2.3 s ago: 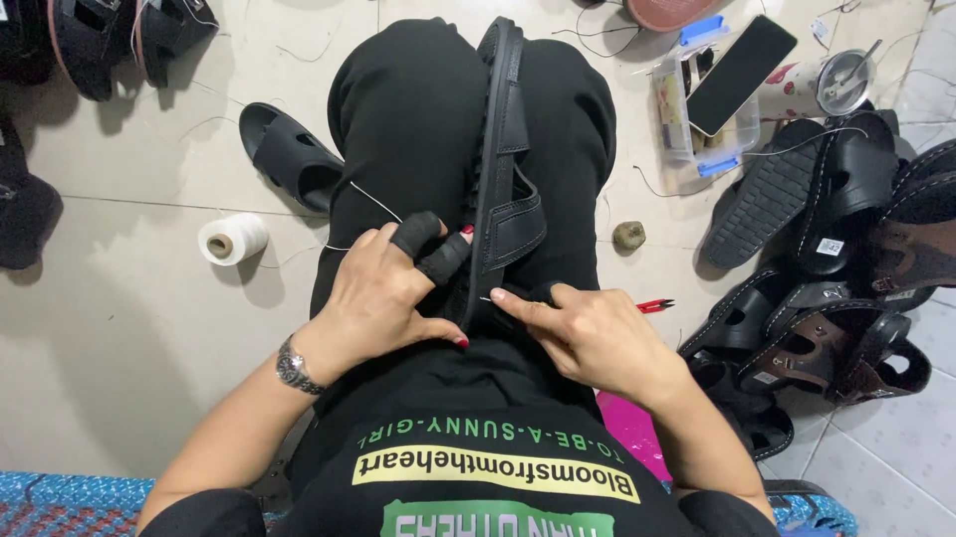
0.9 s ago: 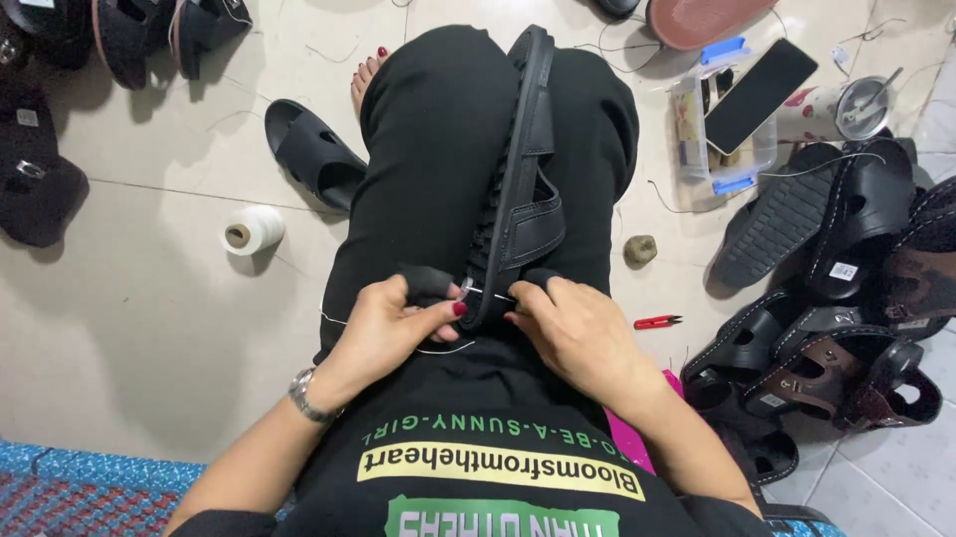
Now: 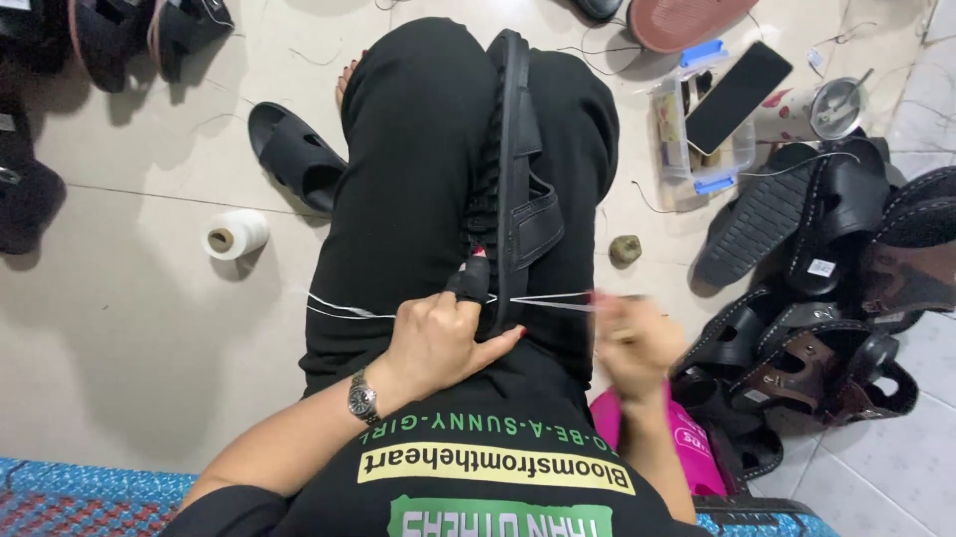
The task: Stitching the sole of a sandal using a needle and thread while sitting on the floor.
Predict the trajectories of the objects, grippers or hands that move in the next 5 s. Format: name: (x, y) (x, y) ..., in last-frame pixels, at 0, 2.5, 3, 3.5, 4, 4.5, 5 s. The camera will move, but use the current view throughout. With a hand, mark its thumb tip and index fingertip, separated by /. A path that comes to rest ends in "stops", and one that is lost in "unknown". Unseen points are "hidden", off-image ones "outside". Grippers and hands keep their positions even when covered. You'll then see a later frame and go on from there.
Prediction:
black sandal with stitched straps: (515, 186) (563, 183) (558, 183) (558, 183) (548, 182) (545, 191) (560, 180)
wooden-handled stitching awl: (627, 300) outside (826, 356) (591, 298) (579, 295) (543, 302) (545, 297)
white stitching thread: (530, 300) (663, 323) (526, 286) (500, 293) (500, 293) (494, 298) (509, 298)
left hand: (514, 335)/(458, 320) (458, 313)/(475, 254) unknown
right hand: (614, 299)/(614, 299) (909, 404)/(939, 373) (806, 382)/(858, 338) (587, 314)/(552, 286) (580, 315)/(544, 286) (545, 318)/(536, 289) (555, 310)/(547, 296)

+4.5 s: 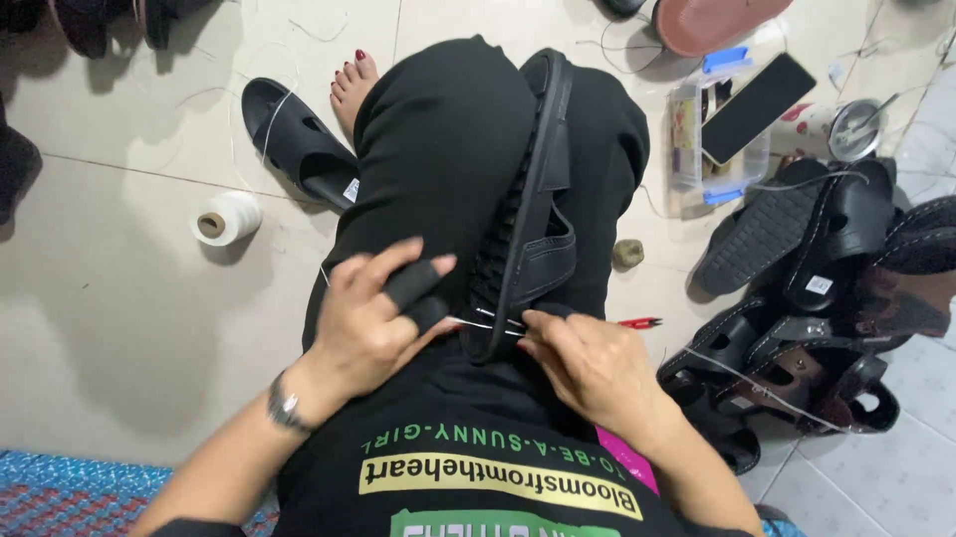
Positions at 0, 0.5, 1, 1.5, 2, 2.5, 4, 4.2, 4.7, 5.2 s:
black sandal with stitched straps: (532, 206) (548, 199) (542, 206) (564, 209) (591, 214) (591, 214) (591, 214) (591, 214) (549, 197) (535, 202)
wooden-handled stitching awl: (523, 325) (526, 320) (598, 365) (605, 347) (583, 329) hidden (576, 326) (570, 314) (570, 316) (552, 322)
white stitching thread: (471, 324) (487, 320) (523, 335) (535, 336) (524, 307) (524, 323) (487, 316) (449, 293) (477, 314) (477, 314)
left hand: (470, 355)/(456, 287) (494, 355)/(484, 322) (487, 368)/(465, 282) (520, 359)/(520, 275) (458, 318)/(446, 269) (366, 279)/(357, 232) (431, 378)/(382, 395) (297, 315)/(294, 325) (485, 350)/(510, 231) (490, 357)/(514, 241)
right hand: (524, 341)/(516, 311) (535, 335)/(528, 320) (553, 376)/(564, 331) (588, 362)/(585, 361) (551, 321)/(549, 318) (883, 372)/(913, 366) (539, 314)/(544, 322) (577, 328)/(563, 288) (561, 332)/(529, 295) (558, 344)/(529, 306)

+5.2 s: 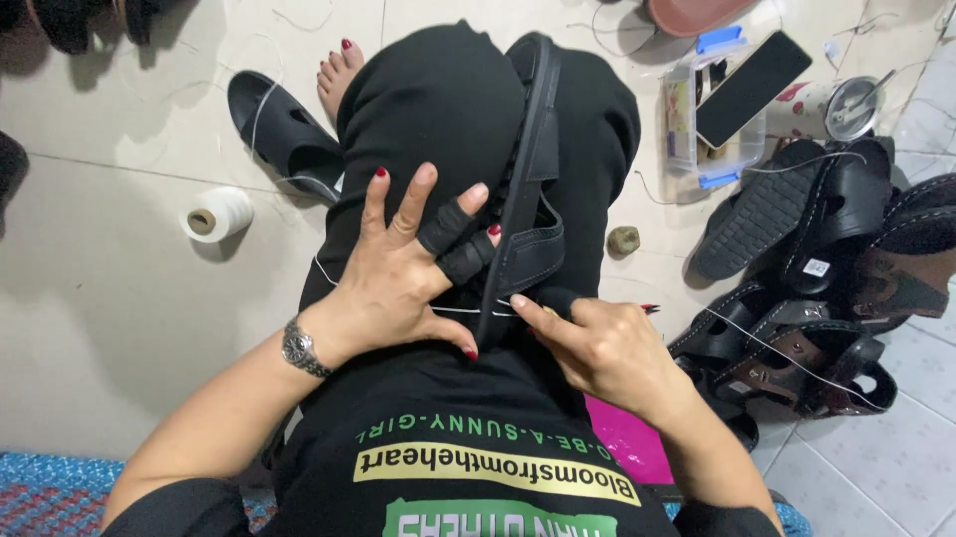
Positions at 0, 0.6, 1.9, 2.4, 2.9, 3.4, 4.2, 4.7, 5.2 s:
wooden-handled stitching awl: (541, 313) (517, 304) (629, 324) (608, 319) (589, 315) (553, 308) (541, 303) (516, 296) (519, 280)
white stitching thread: (463, 310) (482, 316) (532, 294) (510, 300) (520, 303) (463, 300) (463, 300) (478, 310) (475, 287)
left hand: (478, 349)/(501, 231) (458, 338)/(475, 332) (438, 296)/(427, 236) (310, 227)/(288, 260) (457, 294)/(411, 308) (217, 224)/(179, 239) (476, 338)/(501, 218) (437, 342)/(463, 322) (455, 286)/(465, 270)
right hand: (547, 335)/(517, 298) (530, 317)/(523, 301) (561, 302)/(560, 293) (803, 340)/(849, 310) (546, 299)/(550, 304) (565, 330)/(545, 281) (540, 325)/(507, 285) (526, 308)/(531, 294) (533, 294)/(520, 269)

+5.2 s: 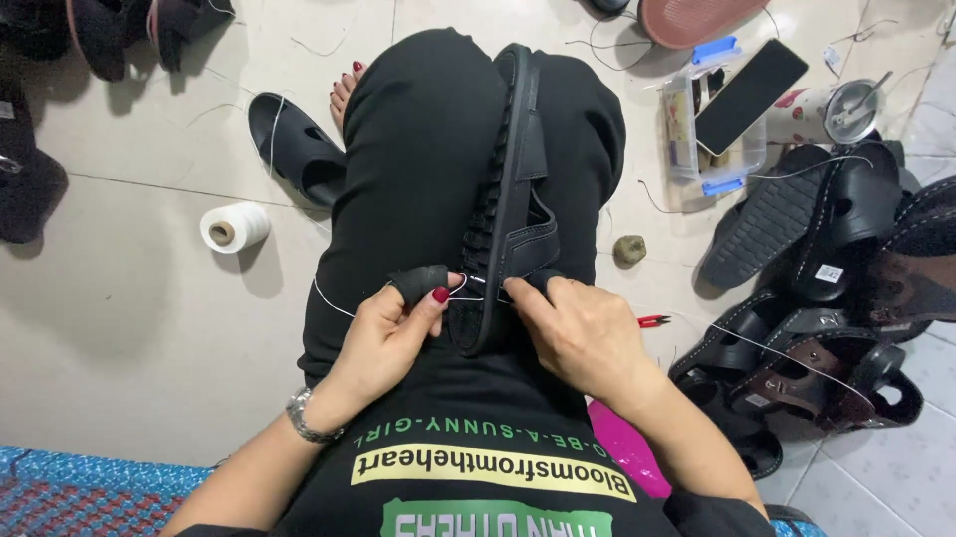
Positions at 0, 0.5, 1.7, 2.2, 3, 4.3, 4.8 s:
wooden-handled stitching awl: (511, 288) (507, 287) (510, 292) (502, 299) (542, 327) (804, 320) (599, 277)
white stitching thread: (466, 295) (478, 290) (464, 306) (464, 303) (498, 300) (509, 293) (512, 288)
left hand: (449, 296)/(460, 281) (446, 290)/(453, 282) (441, 307)/(419, 315) (467, 319)/(467, 295) (501, 354)/(459, 312) (420, 291)/(417, 277) (483, 308)/(436, 305)
right hand: (524, 301)/(512, 277) (524, 301)/(511, 283) (530, 306)/(509, 280) (519, 311)/(499, 289) (500, 328)/(508, 307) (849, 305)/(863, 307) (583, 252)/(574, 262)

